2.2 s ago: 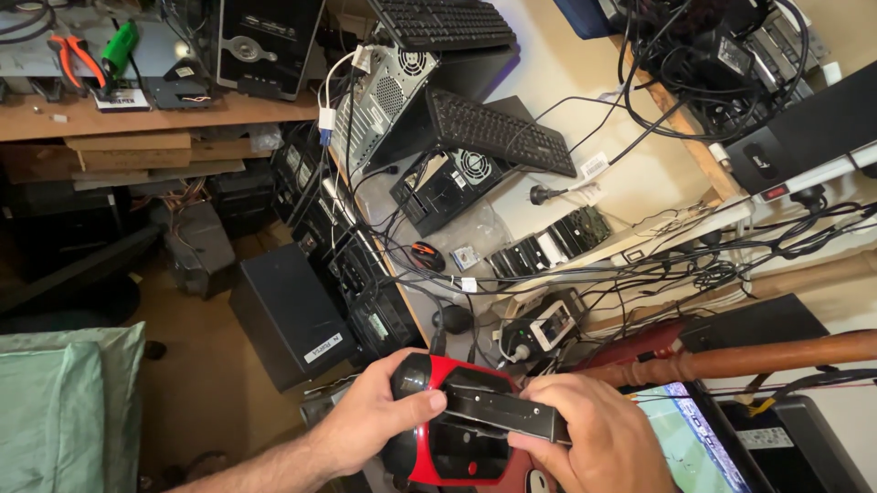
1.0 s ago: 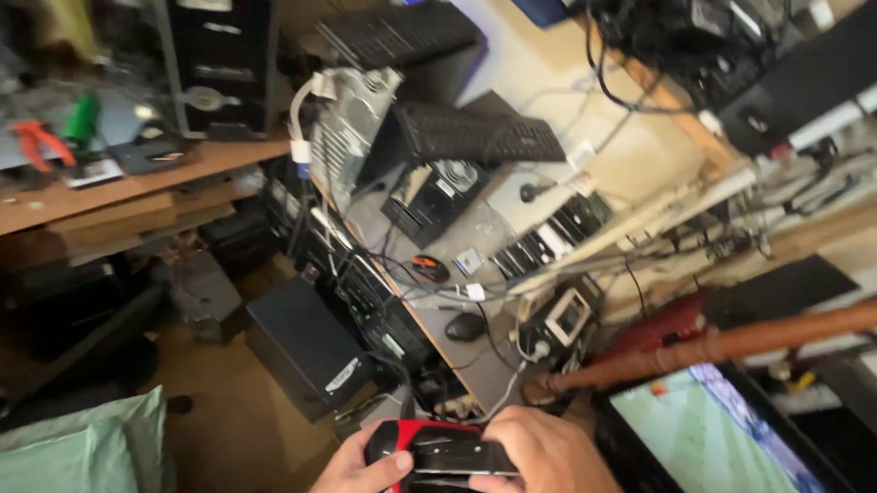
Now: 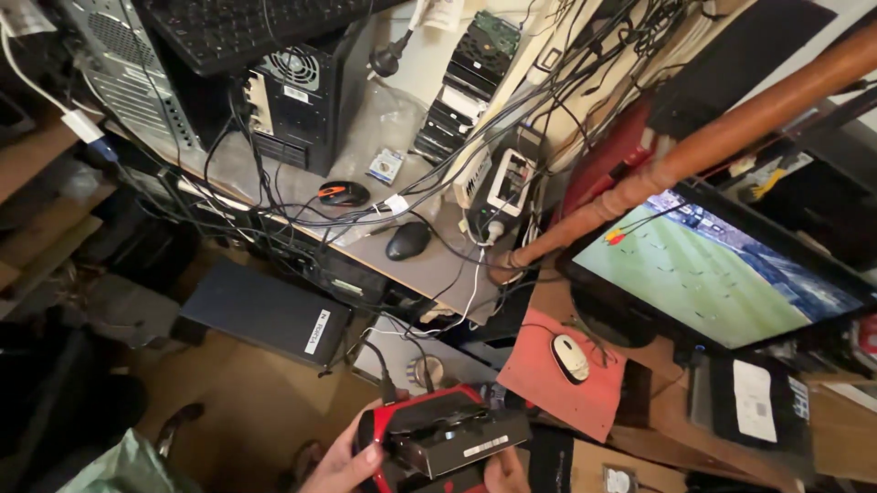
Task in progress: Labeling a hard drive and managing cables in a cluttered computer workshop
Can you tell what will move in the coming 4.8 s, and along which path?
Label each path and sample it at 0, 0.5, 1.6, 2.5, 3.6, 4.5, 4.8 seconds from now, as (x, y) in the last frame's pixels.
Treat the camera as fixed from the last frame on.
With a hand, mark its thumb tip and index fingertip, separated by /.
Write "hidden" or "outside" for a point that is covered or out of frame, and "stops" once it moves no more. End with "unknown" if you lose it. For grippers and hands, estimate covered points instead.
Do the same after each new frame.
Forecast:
red and black drive docking station: (425, 441) (452, 413) (424, 361) (437, 375) (424, 340) (424, 304) (426, 293)
black hard drive with barcode label: (473, 442) (494, 421) (454, 372) (471, 389) (453, 347) (440, 302) (446, 291)
black USB cable: (367, 352) (367, 352) (297, 279) (384, 291) (302, 274) (184, 254) (196, 250)
plain black computer mouse: (408, 241) (408, 241) (408, 241) (412, 243) (406, 221) stops
left hand: (374, 444)/(400, 396) (366, 390)/(356, 332) (277, 282)/(280, 288) (406, 267)/(396, 256) (301, 283)/(294, 285) (151, 277)/(152, 262) (173, 271)/(174, 274)
right hand: (494, 443)/(488, 434) (507, 407)/(495, 378) (464, 368)/(462, 359) (475, 393)/(476, 385) (466, 351)/(466, 340) (449, 329)/(454, 318) (450, 317)/(450, 305)

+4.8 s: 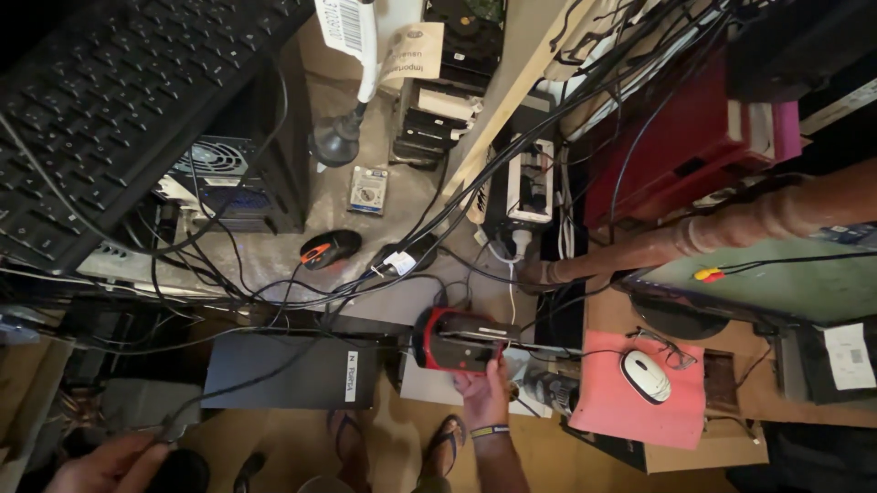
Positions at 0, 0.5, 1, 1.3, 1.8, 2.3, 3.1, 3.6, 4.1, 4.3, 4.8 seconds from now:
red and black drive docking station: (456, 341) (498, 390) (489, 414) (480, 379) (477, 349) (465, 327) (454, 286) (458, 288) (464, 291) stops
black hard drive with barcode label: (478, 331) (539, 394) (533, 433) (510, 389) (494, 345) (483, 324) (473, 275) (479, 276) (486, 277) stops
black USB cable: (185, 407) (308, 379) (425, 332) (438, 303) (422, 294) (334, 387) (91, 487) (16, 388) outside outside outside
left hand: (169, 448)/(171, 446) (294, 375)/(321, 407) (449, 336)/(460, 321) (443, 305)/(451, 281) (431, 297)/(439, 286) (334, 406)/(333, 409) outside/(85, 489) (9, 361)/outside outside outside outside
right hand: (493, 363)/(487, 345) (540, 411)/(539, 388) (537, 442)/(530, 417) (520, 399)/(522, 387) (511, 371)/(514, 357) (497, 351)/(493, 349) (489, 306)/(476, 312) unknown

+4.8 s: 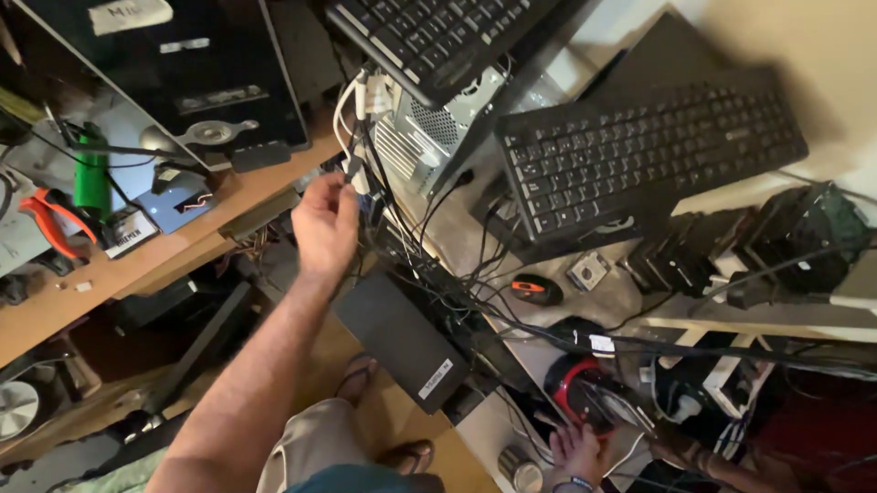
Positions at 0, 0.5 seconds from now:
black USB cable: (348, 178) (343, 160)
left hand: (347, 188)/(350, 182) (343, 161)/(344, 157)
right hand: (588, 424)/(588, 425) (595, 423)/(606, 428)

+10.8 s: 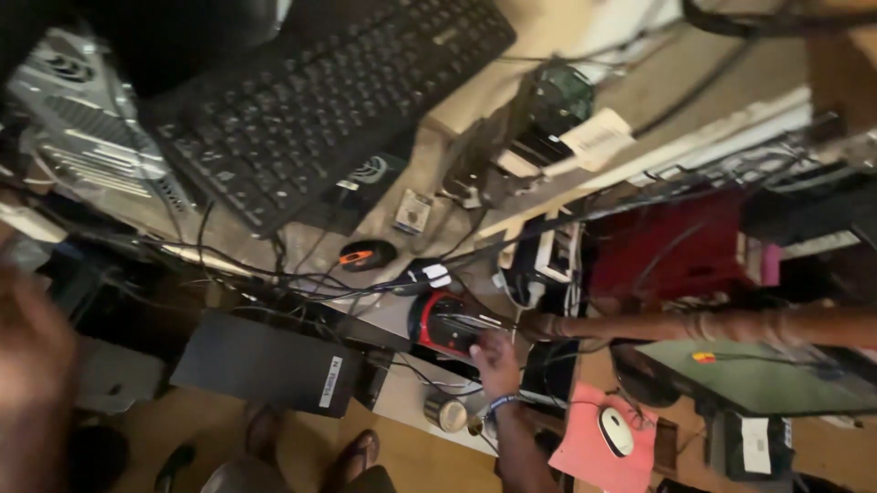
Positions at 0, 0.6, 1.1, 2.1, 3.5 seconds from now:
left hand: (41, 298)/(28, 271) (403, 399)/(414, 384) (414, 370)/(438, 348) (423, 366)/(450, 335) (429, 378)/(446, 335)
right hand: (476, 349)/(491, 339) (479, 321)/(476, 299) (478, 318)/(464, 294) (460, 290)/(444, 287) (484, 300)/(475, 294)

